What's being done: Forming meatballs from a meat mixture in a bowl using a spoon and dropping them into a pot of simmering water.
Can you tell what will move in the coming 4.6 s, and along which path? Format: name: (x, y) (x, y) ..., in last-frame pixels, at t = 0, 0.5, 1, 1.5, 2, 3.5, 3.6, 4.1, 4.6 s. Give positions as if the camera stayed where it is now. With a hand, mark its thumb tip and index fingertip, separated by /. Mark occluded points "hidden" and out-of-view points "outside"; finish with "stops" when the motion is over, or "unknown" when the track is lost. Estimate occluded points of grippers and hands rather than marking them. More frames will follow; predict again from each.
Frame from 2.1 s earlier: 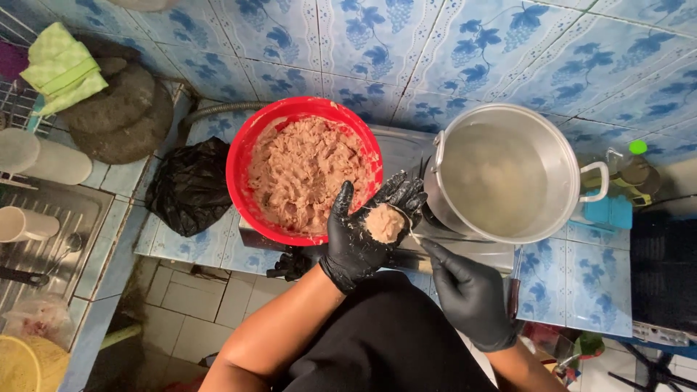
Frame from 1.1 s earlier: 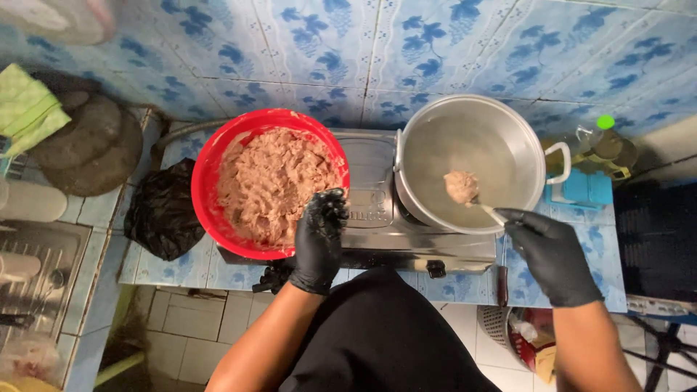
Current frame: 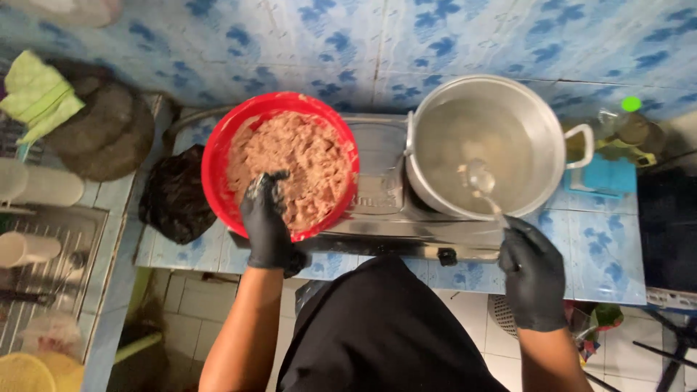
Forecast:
metal spoon: (488, 196) (349, 193) (343, 189) (328, 187) (318, 188) (301, 175) stops
left hand: (269, 177)/(275, 175) (324, 205)/(322, 189) (317, 204)/(319, 190) (326, 188)/(328, 181) (318, 180)/(320, 178) (298, 172)/(294, 168) (298, 171)/(293, 166) (298, 173)/(294, 169) (304, 171)/(298, 166)
right hand: (502, 235)/(494, 219) (376, 213)/(366, 206) (363, 211)/(357, 203) (335, 208)/(329, 210) (415, 253)/(408, 250) (462, 263)/(445, 274) stops

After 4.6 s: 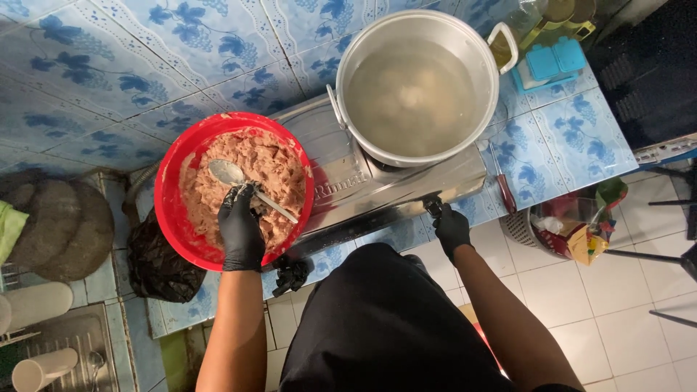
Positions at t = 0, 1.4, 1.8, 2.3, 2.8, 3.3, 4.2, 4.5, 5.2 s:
metal spoon: (252, 189) (242, 196) (254, 201) (268, 184) (279, 193) (268, 190) (268, 208) (251, 207) (260, 195)
black stove knob: (432, 204) (427, 207) (417, 210) stops
left hand: (249, 185)/(244, 183) (237, 194)/(236, 191) (257, 199)/(258, 194) (253, 211)/(244, 197) (269, 214)/(267, 208) (231, 207)/(230, 193) (241, 217)/(230, 194) (226, 217)/(225, 195) (228, 210)/(217, 200)
right hand: (448, 204)/(434, 218) (415, 209)/(410, 227) (272, 221)/(273, 207) (294, 195)/(293, 193) (298, 198)/(297, 194) (298, 196)/(291, 192) (296, 210)/(290, 215) (279, 213)/(264, 205) (303, 203)/(286, 200)

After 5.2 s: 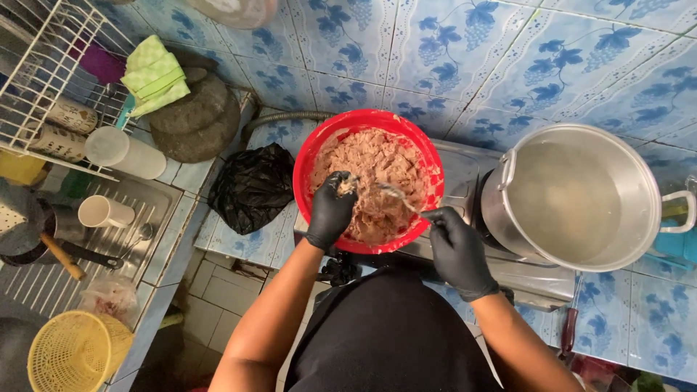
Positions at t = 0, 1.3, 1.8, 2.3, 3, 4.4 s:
metal spoon: (403, 199) (406, 184) (395, 199) (395, 200) (406, 202) (410, 200)
raw meatball: (346, 187) (366, 189) stops
left hand: (358, 192)/(352, 177) (362, 168)/(372, 166) (379, 173)/(385, 163) (387, 198)/(388, 173) (375, 200)/(377, 170) (386, 199)/(374, 167)
right hand: (435, 228)/(422, 217) (434, 215)/(425, 202) (427, 224)/(418, 212) (431, 221)/(421, 209) (450, 222)/(436, 212) (447, 221)/(439, 212)

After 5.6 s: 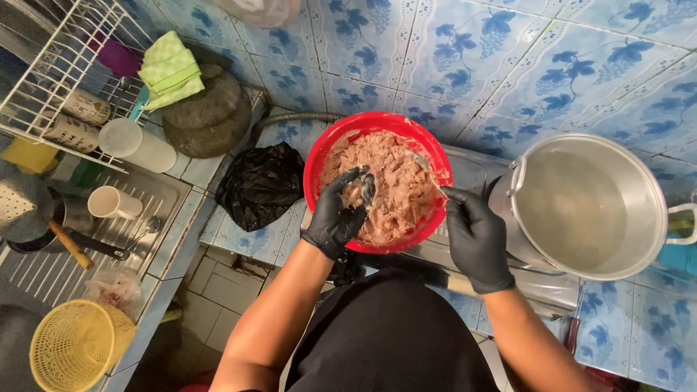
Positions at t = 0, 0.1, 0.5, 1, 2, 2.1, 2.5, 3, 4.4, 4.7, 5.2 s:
metal spoon: (431, 175) (418, 195) (413, 192) (389, 202) (423, 184) (422, 183) (403, 177) (383, 194) (382, 197) (378, 187) (399, 202)
raw meatball: (353, 193) (355, 201) (344, 205) (327, 200) (338, 198) (331, 193) (331, 197) (323, 194) (319, 190) (348, 190) (362, 196)
left hand: (357, 171)/(367, 170) (359, 175)/(366, 172) (338, 173)/(353, 175) (333, 171)/(345, 176) (342, 171)/(344, 170) (335, 163)/(344, 165) (337, 166)/(345, 172) (324, 165)/(334, 173) (321, 155)/(338, 161) (339, 155)/(359, 164) (366, 174)/(367, 172)
right hand: (451, 204)/(444, 190) (442, 204)/(436, 196) (418, 205)/(421, 212) (406, 207)/(401, 209) (446, 204)/(439, 194) (444, 199)/(436, 191) (416, 190)/(409, 186) (392, 202)/(388, 197) (404, 210)/(397, 202) (405, 204)/(394, 193) (428, 213)/(417, 198)

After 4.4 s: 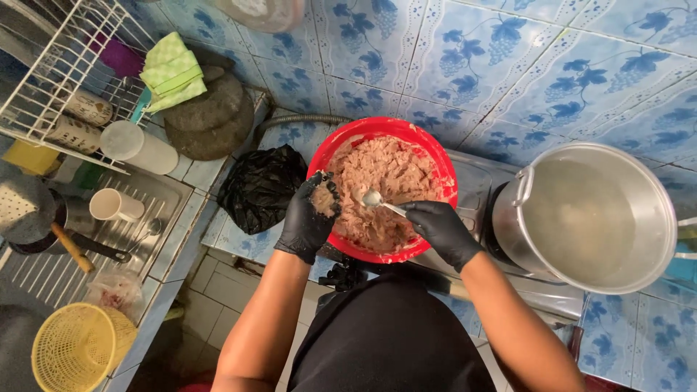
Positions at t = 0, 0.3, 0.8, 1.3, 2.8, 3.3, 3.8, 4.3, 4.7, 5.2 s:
metal spoon: (387, 205) (383, 196) (404, 212) (404, 217) (409, 232) (420, 228) (409, 225) (406, 228) (428, 206) (433, 207)
raw meatball: (322, 198) (352, 199) (366, 204) (373, 200) (374, 201) (387, 206) (377, 204) (377, 202) (384, 206) (377, 207)
left hand: (325, 163)/(342, 169) (343, 164)/(363, 172) (371, 182)/(371, 180) (381, 188)/(399, 165) (358, 173)/(393, 171) (379, 184)/(395, 201) (373, 184)/(394, 176) (362, 189)/(376, 181) (377, 174)/(401, 172) (348, 172)/(391, 165)
right hand: (409, 219)/(402, 210) (410, 215)/(399, 203) (434, 224)/(422, 209) (438, 232)/(425, 224) (444, 255)/(432, 243) (460, 253)/(450, 240) (446, 249)/(433, 241) (441, 251)/(430, 243) (458, 243)/(447, 225) (462, 244)/(451, 227)

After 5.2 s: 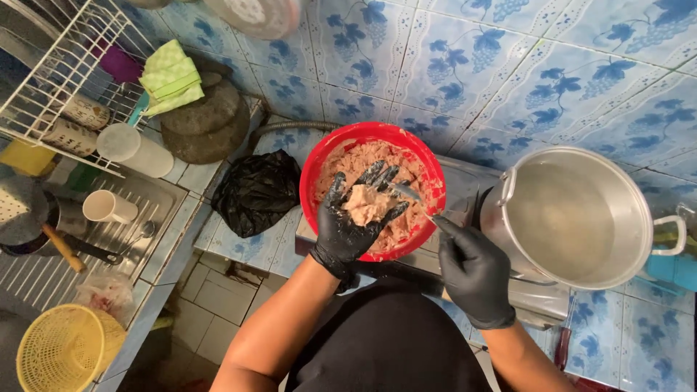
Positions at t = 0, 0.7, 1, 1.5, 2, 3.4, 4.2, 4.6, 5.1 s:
metal spoon: (419, 204) (394, 213) (404, 209) (421, 195) (420, 199) (385, 230) (382, 230) (394, 228) (397, 216)
raw meatball: (367, 204) (360, 203) (357, 205) (344, 199) (343, 205) (357, 205) (356, 209) (364, 216) (363, 212)
left hand: (339, 171)/(379, 163) (342, 173)/(379, 161) (332, 179)/(375, 165) (320, 181)/(363, 167) (339, 189)/(374, 168) (354, 168)/(377, 178) (337, 174)/(377, 179) (361, 196)/(377, 195) (352, 184)/(383, 186)
right hand: (447, 238)/(437, 222) (418, 236)/(414, 227) (426, 225)/(423, 217) (440, 218)/(439, 206) (434, 213)/(434, 202) (413, 240)/(413, 234) (411, 251)/(403, 236) (423, 243)/(416, 236) (424, 240)/(419, 228)

